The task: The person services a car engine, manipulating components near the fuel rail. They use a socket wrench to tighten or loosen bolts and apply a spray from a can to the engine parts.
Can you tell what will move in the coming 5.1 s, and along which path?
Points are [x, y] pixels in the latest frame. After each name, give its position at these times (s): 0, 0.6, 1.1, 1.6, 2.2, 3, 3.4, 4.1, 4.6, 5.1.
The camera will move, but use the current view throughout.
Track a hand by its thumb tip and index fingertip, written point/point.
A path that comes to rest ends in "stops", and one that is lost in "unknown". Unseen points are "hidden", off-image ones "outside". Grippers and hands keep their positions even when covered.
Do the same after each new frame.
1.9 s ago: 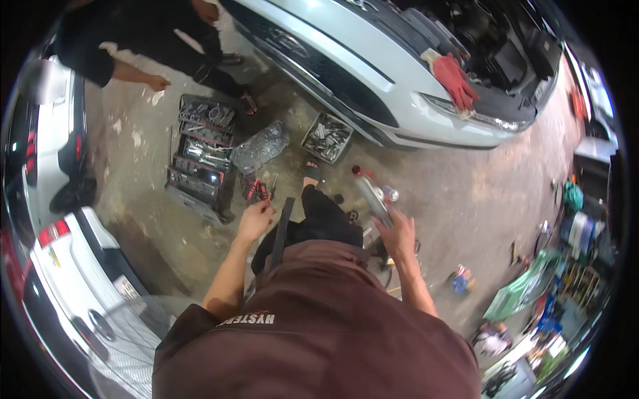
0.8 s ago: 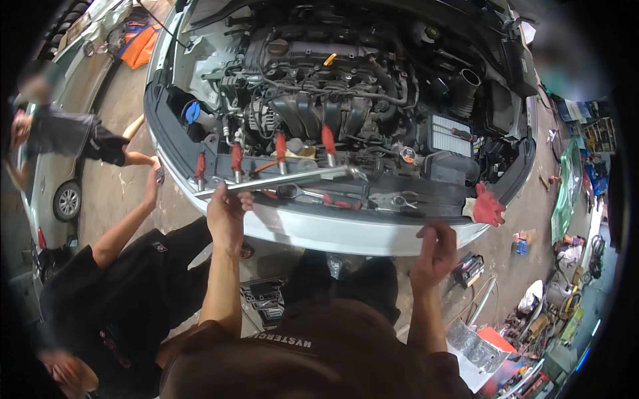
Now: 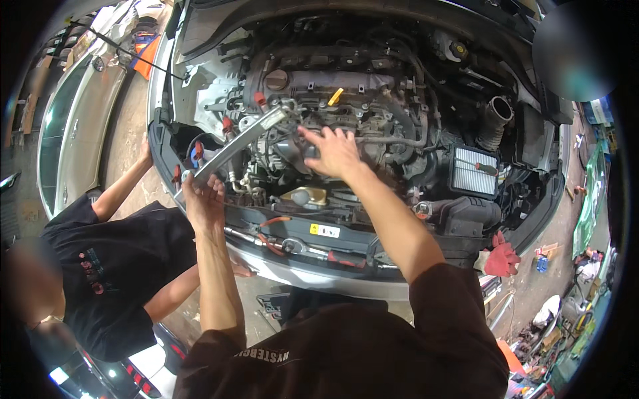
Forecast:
silver fuel rail with red injectors: [238, 143] [326, 138] [332, 128] [332, 126] [331, 126] [333, 124] [332, 124] [333, 119] [335, 122] [330, 121]
left hand: [187, 175]/[203, 172] [287, 124]/[296, 136] [297, 115]/[299, 126] [298, 112]/[301, 122] [281, 117]/[258, 104] [285, 120]/[242, 92] [285, 121]/[243, 96] [287, 116]/[242, 90] [289, 120]/[242, 93] [286, 115]/[246, 91]
right hand: [310, 163]/[302, 131] [316, 188]/[306, 163] [319, 182]/[303, 159] [320, 177]/[308, 156] [385, 135]/[413, 104] [387, 129]/[416, 105] [384, 130]/[415, 107] [389, 123]/[415, 103] stops

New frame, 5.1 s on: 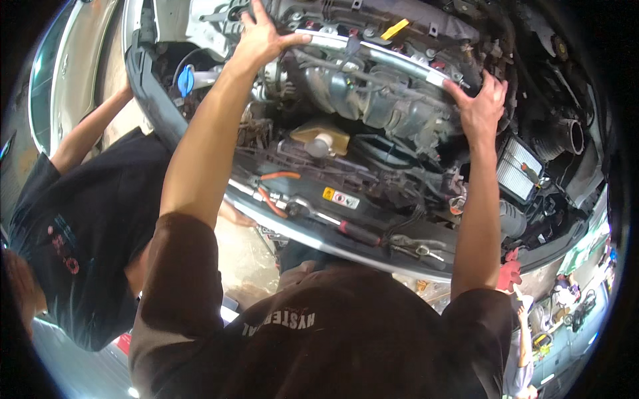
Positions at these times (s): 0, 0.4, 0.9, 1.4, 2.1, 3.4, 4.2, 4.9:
dark extension bar with socket: hidden hidden hidden hidden hidden [395, 290] [440, 263] [419, 255]
left hand: [310, 34]/outside [306, 50]/[267, 15] [235, 175]/[232, 162] [318, 215]/[321, 206] [355, 226]/[356, 215] [356, 275]/[349, 282] [340, 222]/[324, 217] [337, 240]/[330, 236]
right hand: [445, 82]/[486, 69] [464, 82]/[500, 73] [491, 246]/[500, 237] [440, 254]/[447, 248] [440, 258]/[442, 246] [415, 308]/[416, 297] [448, 279]/[446, 271] [431, 272]/[428, 261]

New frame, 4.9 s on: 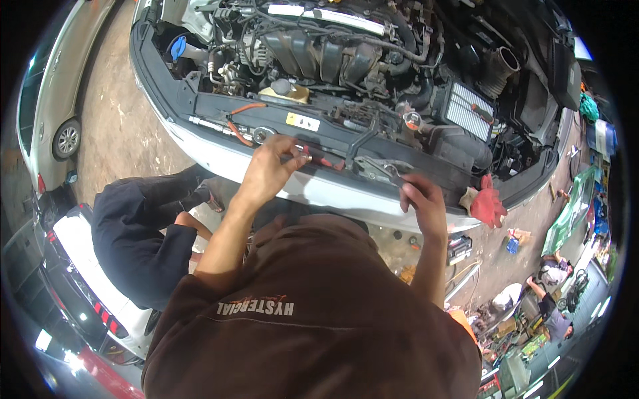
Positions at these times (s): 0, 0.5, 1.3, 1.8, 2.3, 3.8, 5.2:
dark extension bar with socket: [389, 175] [365, 179] [413, 174] stops
small silver bolt: hidden hidden hidden [148, 98] [256, 70] [362, 16] hidden
small silver bolt: [303, 151] [327, 169] [266, 168] [253, 181] hidden outside hidden
left hand: [303, 159]/[296, 157] [323, 162]/[326, 163] [273, 174]/[278, 169] [254, 186]/[261, 177] [224, 187]/[232, 176] outside [297, 7]/[295, 3]
right hand: [406, 186]/[401, 180] [379, 190]/[376, 184] [433, 191]/[435, 183] [436, 157]/[438, 148] [261, 70]/[258, 53] [366, 22]/[366, 20] [358, 22]/[370, 28]

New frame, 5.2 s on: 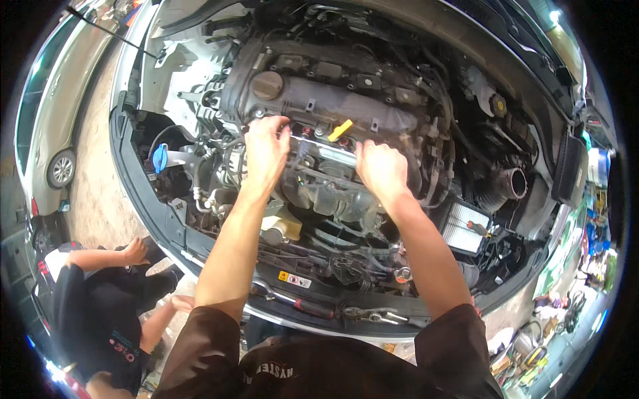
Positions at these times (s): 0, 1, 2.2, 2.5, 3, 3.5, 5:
left hand: [288, 127]/[286, 120] [291, 129]/[289, 122] [289, 130]/[285, 121] [291, 129]/[287, 122] [292, 128]/[289, 122] [298, 123]/[289, 118] [305, 124]/[297, 116]
right hand: [359, 148]/[371, 152] [359, 143]/[373, 150] [362, 145]/[375, 152] [362, 146]/[376, 154] [363, 146]/[376, 153] [364, 146]/[381, 147] [372, 143]/[384, 140]

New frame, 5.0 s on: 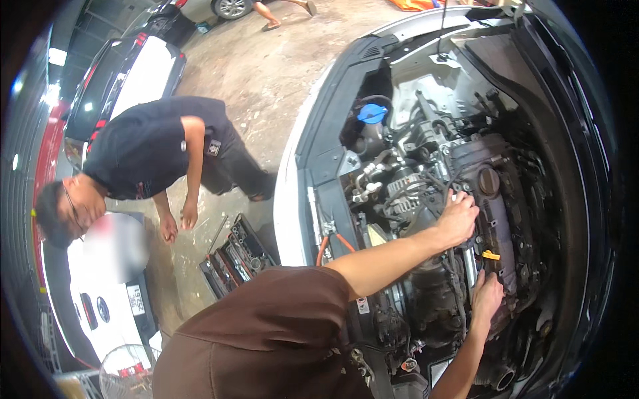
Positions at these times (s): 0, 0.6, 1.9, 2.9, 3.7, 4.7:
dark extension bar with socket: [366, 384] [366, 384] [366, 384] [366, 383] outside [388, 398]
left hand: [470, 223]/[471, 212] [469, 215]/[468, 195] [467, 216]/[470, 182] [464, 245]/[469, 224] [351, 370]/[358, 370] [347, 387]/[364, 378]
right hand: [481, 275]/[486, 281] [482, 269]/[488, 274] [480, 272]/[481, 279] [362, 386]/[370, 384] outside [384, 391]/[385, 392]

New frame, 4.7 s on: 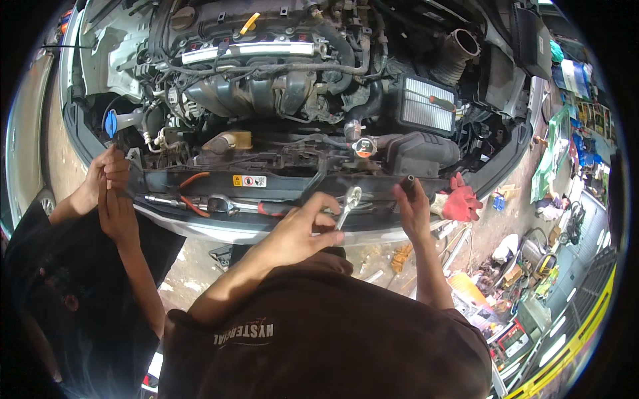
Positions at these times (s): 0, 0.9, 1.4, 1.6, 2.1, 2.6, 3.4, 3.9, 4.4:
small chrome ratchet wrench: [347, 206] [284, 178] [282, 159] [282, 108] outside [279, 1] outside [265, 7] [294, 10]
dark extension bar with socket: [409, 187] [314, 162] [315, 146] [311, 112] [300, 5] [291, 22] hidden hidden hidden
left hand: [340, 237]/[340, 212] [279, 153]/[313, 135] [275, 157]/[302, 136] [286, 112]/[297, 87] outside outside/[296, 4] outside/[285, 8] outside/[269, 1] outside/[294, 8]
right hand: [397, 188]/[399, 187] [317, 182]/[316, 146] [305, 156]/[295, 133] [306, 116]/[291, 88] [281, 11]/[279, 5] [283, 26]/[270, 18] [306, 6]/outside [273, 17]/[298, 14] [290, 21]/[308, 10]

